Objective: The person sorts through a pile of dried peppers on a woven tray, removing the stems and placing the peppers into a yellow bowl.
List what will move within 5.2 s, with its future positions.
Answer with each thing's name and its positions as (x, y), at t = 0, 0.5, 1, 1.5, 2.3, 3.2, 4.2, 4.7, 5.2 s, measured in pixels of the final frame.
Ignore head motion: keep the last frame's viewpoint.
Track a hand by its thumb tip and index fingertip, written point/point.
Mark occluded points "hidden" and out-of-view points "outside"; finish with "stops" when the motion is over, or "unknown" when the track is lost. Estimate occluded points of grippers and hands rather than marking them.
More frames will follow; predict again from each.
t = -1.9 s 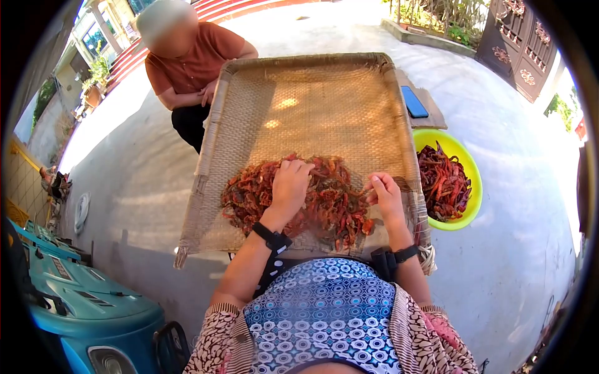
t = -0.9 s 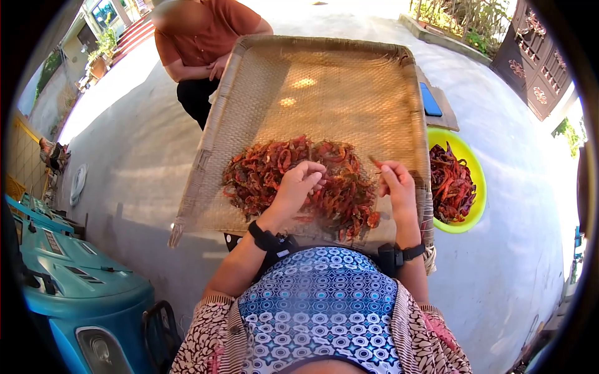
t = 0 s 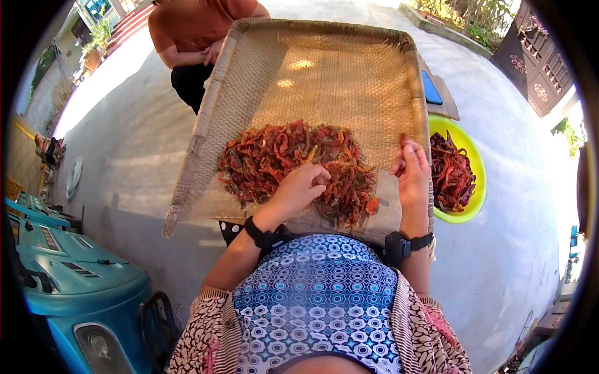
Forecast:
dried orange-brown pepper: hidden (335, 166) (346, 171) (368, 167) hidden hidden hidden hidden hidden
dried red pepper: hidden hidden hidden hidden hidden (333, 163) (342, 167) (393, 148) hidden
left hand: (325, 189)/(326, 179) (320, 171)/(321, 167) (318, 170)/(319, 164) (346, 187)/(350, 181) (326, 170)/(326, 159) (326, 161)/(329, 158) (335, 166)/(338, 159) (330, 181)/(330, 173) (333, 165)/(331, 165)
right hand: (408, 148)/(401, 145) (349, 169)/(346, 163) (355, 170)/(352, 172) (385, 156)/(377, 157) (421, 147)/(410, 145) (341, 179)/(344, 168) (348, 171)/(348, 165) (401, 151)/(396, 150) (362, 169)/(359, 165)

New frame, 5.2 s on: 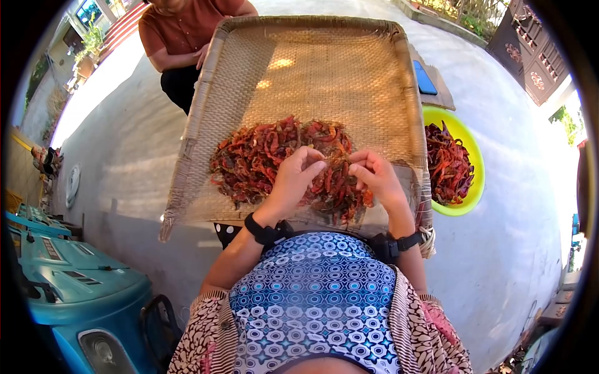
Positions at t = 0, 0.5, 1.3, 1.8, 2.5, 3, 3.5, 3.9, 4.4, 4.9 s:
dried brownish pepper: (335, 160) (341, 171) hidden hidden hidden hidden hidden hidden hidden hidden
dried red pepper: hidden hidden (328, 162) (346, 139) hidden hidden hidden hidden hidden hidden
thin dried orange pepper: hidden hidden hidden hidden (336, 160) (374, 143) hidden hidden hidden hidden
left hand: (324, 162)/(321, 162) (321, 167)/(320, 160) (318, 160)/(322, 160) (316, 161)/(317, 155) (322, 171)/(321, 167) (323, 180)/(323, 168) (326, 175)/(328, 169) (334, 177)/(333, 169) (329, 172)/(329, 174) (329, 195)/(328, 186)
right hand: (354, 164)/(351, 160) (343, 170)/(345, 175) (336, 174)/(338, 163) (352, 161)/(347, 165) (349, 160)/(348, 155) (396, 142)/(390, 141) (344, 169)/(343, 165) (342, 170)/(342, 172) (361, 158)/(359, 161) (375, 186)/(376, 187)

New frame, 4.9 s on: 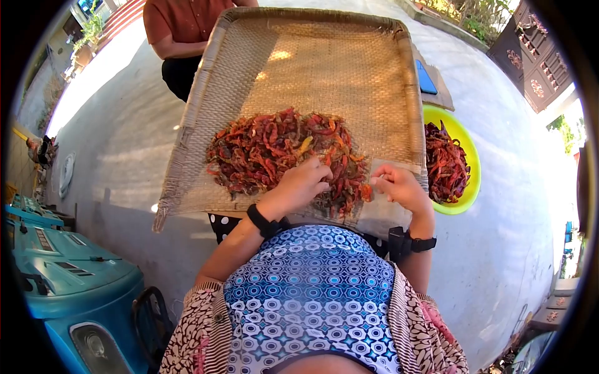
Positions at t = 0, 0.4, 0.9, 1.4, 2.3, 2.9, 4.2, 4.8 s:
long orange-red dried pepper: hidden (327, 157) (334, 156) (374, 145) hidden hidden hidden hidden
dried red pepper: hidden hidden hidden hidden (338, 171) (357, 161) hidden hidden
dried red pepper: hidden hidden hidden hidden hidden hidden (334, 169) (386, 154)
left hand: (328, 188)/(327, 179) (324, 175)/(318, 169) (324, 170)/(319, 165) (330, 184)/(328, 173) (321, 169)/(321, 165) (315, 180)/(319, 169) (328, 176)/(328, 169) (334, 220)/(353, 204)
right hand: (374, 180)/(375, 182) (372, 187)/(373, 178) (430, 143)/(424, 139) (391, 146)/(387, 148) (344, 177)/(344, 183) (370, 157)/(364, 155) (338, 172)/(337, 168) (397, 149)/(392, 145)

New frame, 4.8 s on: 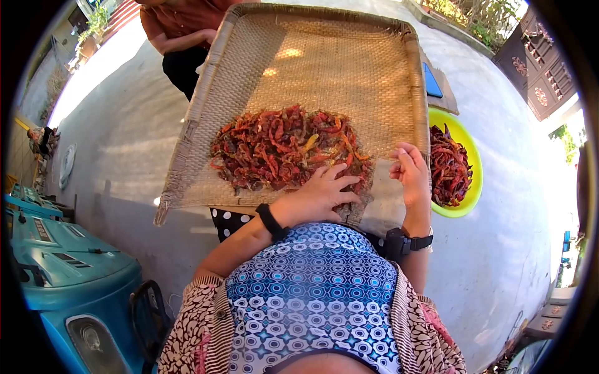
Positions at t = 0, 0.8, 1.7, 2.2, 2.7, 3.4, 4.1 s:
left hand: (337, 218)/(357, 203) (312, 158)/(310, 148) (318, 162)/(317, 158) (327, 174)/(328, 164) (328, 165)/(326, 163) (313, 169)/(315, 159) (311, 159)/(311, 150)
right hand: (402, 150)/(397, 146) (370, 165)/(372, 159) (438, 142)/(431, 136) (375, 154)/(369, 156) (361, 162)/(358, 157) (431, 145)/(421, 141) (340, 180)/(336, 170)

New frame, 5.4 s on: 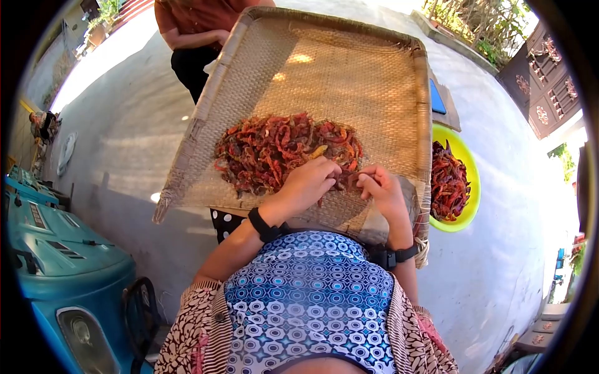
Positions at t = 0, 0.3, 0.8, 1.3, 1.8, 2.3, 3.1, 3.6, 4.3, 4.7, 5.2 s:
dried red pepper: hidden hidden (343, 172) (429, 152) hidden hidden hidden hidden hidden hidden hidden
thin dried red pepper: hidden hidden hidden hidden hidden hidden hidden (332, 154) (355, 147) hidden hidden
left hand: (333, 182)/(338, 174) (331, 183)/(340, 179) (335, 171)/(336, 171) (297, 136)/(295, 127) (311, 134)/(305, 116) (315, 153)/(317, 141) (312, 147)/(314, 138) (320, 162)/(323, 144) (318, 157)/(314, 151) (321, 159)/(318, 155) (326, 164)/(323, 157)
right hand: (361, 177)/(359, 175) (420, 163)/(412, 159) (345, 181)/(345, 182) (422, 157)/(415, 155) (355, 141)/(356, 123) (347, 165)/(341, 150) (333, 166)/(339, 153) (341, 159)/(342, 151) (373, 149)/(370, 145) (441, 160)/(438, 155) (351, 168)/(350, 170)

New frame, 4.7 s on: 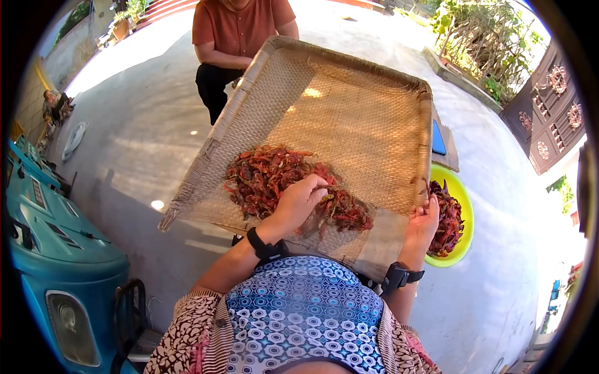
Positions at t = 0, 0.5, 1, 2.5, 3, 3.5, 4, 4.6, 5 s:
long yellow-orange dried pepper: hidden hidden hidden hidden (336, 192) (338, 195) (387, 206) hidden hidden
left hand: (326, 193)/(323, 188) (330, 197)/(328, 190) (321, 191)/(319, 185) (329, 201)/(329, 195) (333, 187)/(330, 183) (328, 187)/(324, 187) (332, 191)/(330, 189) (317, 217)/(311, 207) (328, 211)/(324, 210)
right hand: (436, 199)/(433, 195) (352, 203)/(351, 204) (418, 197)/(409, 193) (430, 199)/(422, 193) (330, 210)/(331, 204) (344, 204)/(344, 209) (401, 194)/(387, 197) (428, 196)/(416, 189) (338, 211)/(338, 204)

